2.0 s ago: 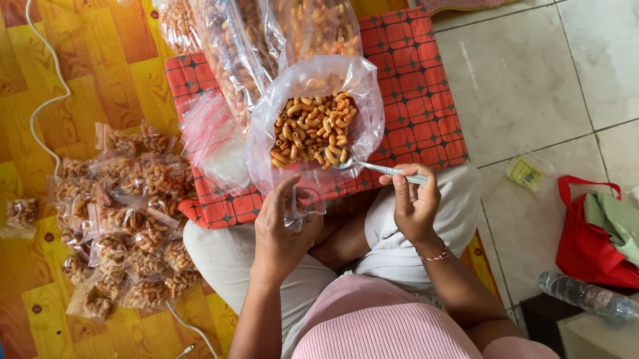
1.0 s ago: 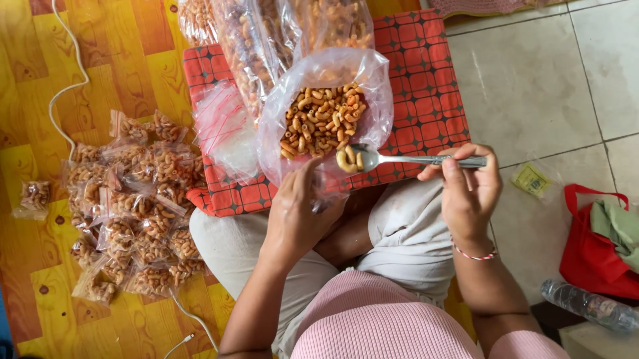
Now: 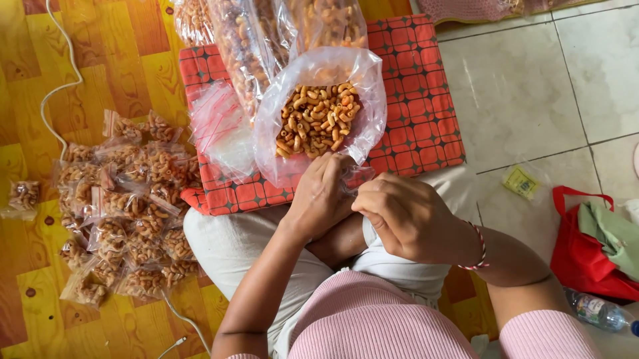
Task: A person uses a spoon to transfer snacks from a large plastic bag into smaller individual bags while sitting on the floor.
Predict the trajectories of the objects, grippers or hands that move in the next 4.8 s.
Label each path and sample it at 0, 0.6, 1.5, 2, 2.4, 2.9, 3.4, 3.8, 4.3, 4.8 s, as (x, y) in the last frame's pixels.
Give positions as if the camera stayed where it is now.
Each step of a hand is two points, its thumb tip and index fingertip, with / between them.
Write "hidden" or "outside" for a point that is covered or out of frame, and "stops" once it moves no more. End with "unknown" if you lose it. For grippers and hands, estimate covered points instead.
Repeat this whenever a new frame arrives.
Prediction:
metal spoon: (357, 192) (383, 215) (356, 161) (381, 164) (364, 170) (363, 163) (362, 162) (394, 165) (380, 221) (356, 165)
small clear zip bag: (353, 182) (331, 206) (285, 215) (314, 192) (292, 222) (292, 220) (297, 217) (321, 199) (332, 196) (286, 226)
left hand: (368, 195)/(352, 164) (344, 217)/(329, 183) (310, 211)/(289, 192) (331, 192)/(308, 180) (317, 221)/(291, 210) (320, 221)/(292, 208) (320, 218)/(295, 207) (333, 204)/(311, 188) (342, 199)/(326, 176) (307, 224)/(292, 213)
right hand: (360, 203)/(357, 204) (422, 242)/(425, 246) (376, 168)/(376, 163) (406, 173)/(408, 166) (388, 179)/(388, 173) (387, 167)/(387, 161) (388, 163)/(387, 157) (436, 168)/(438, 162) (415, 248)/(404, 249) (372, 172)/(372, 168)

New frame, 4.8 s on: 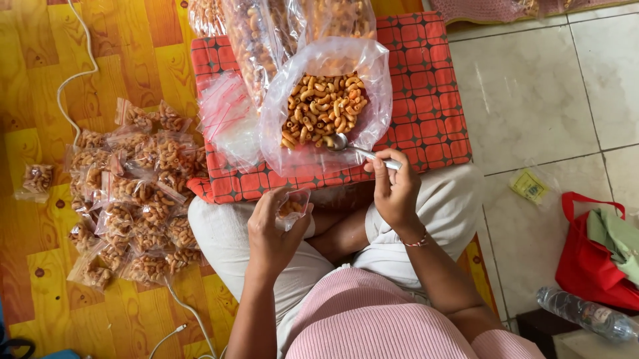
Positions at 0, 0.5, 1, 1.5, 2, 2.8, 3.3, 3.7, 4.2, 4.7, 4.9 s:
metal spoon: (363, 153) (387, 153) (380, 189) (378, 161) (369, 158) (372, 154) (389, 192) (394, 182) (377, 156) (414, 148) (411, 144)
small clear zip bag: (292, 207) (311, 184) (350, 172) (297, 196) (280, 203) (294, 195) (348, 171) (266, 203) (310, 169) (332, 145) (344, 138)
left hand: (312, 206)/(298, 194) (334, 187)/(314, 161) (361, 183)/(347, 149) (317, 186)/(310, 179) (300, 196)/(284, 185) (318, 195)/(296, 180) (360, 180)/(343, 150) (293, 186)/(287, 184) (340, 171)/(319, 143) (346, 153)/(326, 126) (360, 147)/(345, 116)
right hand: (379, 160)/(379, 156) (423, 161)/(420, 155) (401, 210)/(393, 207) (395, 166)/(394, 163) (399, 167)/(395, 159) (407, 158)/(402, 152) (411, 213)/(403, 204) (410, 188)/(409, 186) (402, 167)/(399, 159) (460, 162)/(453, 154) (451, 157)/(448, 150)

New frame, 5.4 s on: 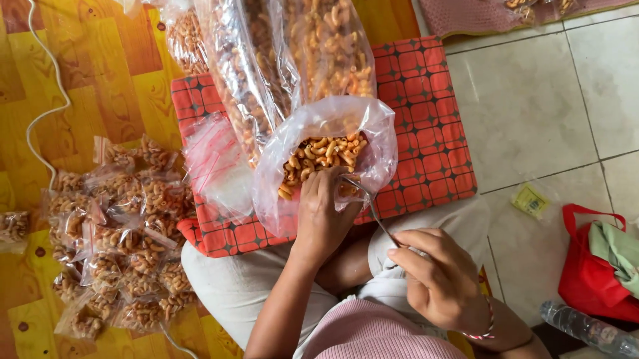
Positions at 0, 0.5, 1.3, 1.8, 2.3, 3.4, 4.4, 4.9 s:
metal spoon: (379, 219) (367, 221) (415, 255) (386, 241) (365, 209) (413, 265) (351, 212) (363, 223)
small clear zip bag: (347, 191) (284, 237) (344, 221) (284, 270) (275, 277) (295, 268) (315, 274) (316, 267)
left hand: (354, 203)/(344, 168) (315, 239)/(282, 204) (355, 225)/(330, 194) (308, 262)/(295, 245) (301, 274)/(273, 252) (323, 269)/(293, 247) (340, 280)/(311, 255) (346, 269)/(306, 240)
right hand: (404, 258)/(392, 249) (377, 235)/(381, 230) (453, 289)/(452, 276) (408, 250)/(405, 245) (397, 217)/(387, 207) (438, 289)/(434, 276) (363, 242)/(356, 231) (380, 259)/(371, 250)

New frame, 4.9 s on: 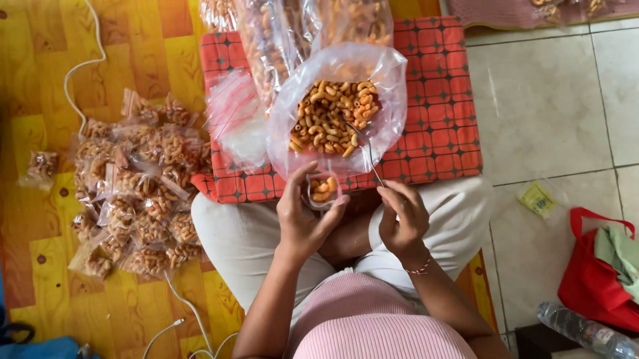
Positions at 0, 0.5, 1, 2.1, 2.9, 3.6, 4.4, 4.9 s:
metal spoon: (370, 159) (353, 165) stops
small clear zip bag: (321, 189) (342, 189) (336, 203) (355, 215) (349, 205) (346, 207) (350, 215) (348, 217)
left hand: (349, 197)/(315, 162) (361, 196)/(334, 159) (332, 230)/(327, 185) (357, 226)/(349, 209) (353, 230)/(341, 189) (344, 200)/(344, 198) (351, 210)/(350, 212) (333, 213)/(335, 213)
right hand: (383, 195)/(376, 186) (385, 200)/(376, 181) (366, 193)/(366, 191) (373, 203)/(371, 206) (373, 193)/(372, 195) (357, 199)/(356, 190) (355, 206)/(358, 208) (368, 203)/(372, 209)

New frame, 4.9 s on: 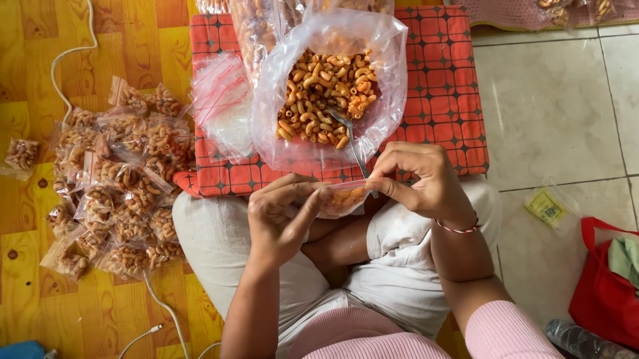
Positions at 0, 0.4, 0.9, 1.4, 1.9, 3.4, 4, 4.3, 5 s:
metal spoon: (354, 149) (354, 149) (354, 149) (354, 149) (354, 149) (374, 166) (450, 187) (378, 169) (370, 156)
small clear zip bag: (342, 197) (344, 211) (329, 194) (333, 210) (325, 208) (337, 207) (335, 151) (331, 146) (281, 140)
left hand: (324, 192)/(327, 192) (335, 204)/(336, 197) (332, 193)/(316, 174) (361, 213)/(328, 188) (343, 215)/(318, 186) (352, 220)/(334, 183) (346, 158)/(329, 121) (343, 155)/(326, 122) (308, 151)/(298, 114)
right hand: (369, 179)/(374, 188) (349, 201)/(352, 202) (343, 190)/(343, 192) (337, 210)/(343, 198) (350, 198)/(341, 200) (372, 166)/(375, 164) (465, 192)/(466, 183) (392, 190)/(386, 187) (374, 163)/(377, 158)

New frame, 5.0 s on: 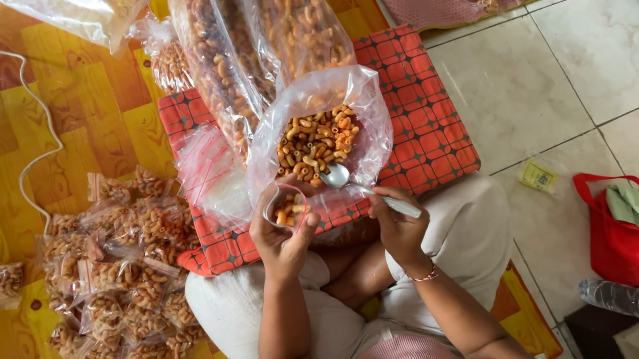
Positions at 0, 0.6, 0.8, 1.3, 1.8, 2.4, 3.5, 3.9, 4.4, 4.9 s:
metal spoon: (369, 192) (366, 201) (373, 198) (400, 192) (425, 223) (354, 211) stops
small clear zip bag: (289, 208) (298, 212) (298, 212) (312, 209) (324, 213) (311, 218) (358, 230) (358, 242) (366, 251) (369, 246)
left hand: (319, 212)/(296, 178) (329, 215)/(301, 183) (328, 215)/(301, 183) (340, 210)/(305, 185) (352, 215)/(317, 187) (322, 234)/(301, 195) (355, 225)/(354, 224) (347, 238)/(348, 232) (351, 239)/(354, 240) (356, 236)/(359, 239)
right hand: (373, 196)/(374, 190) (365, 200)/(366, 198) (371, 197)/(371, 193) (412, 188)/(410, 183) (429, 222)/(434, 217) (376, 211)/(364, 192) (360, 223)/(363, 220) (362, 227)/(362, 225) (361, 229)/(364, 231) (362, 228)/(364, 230)

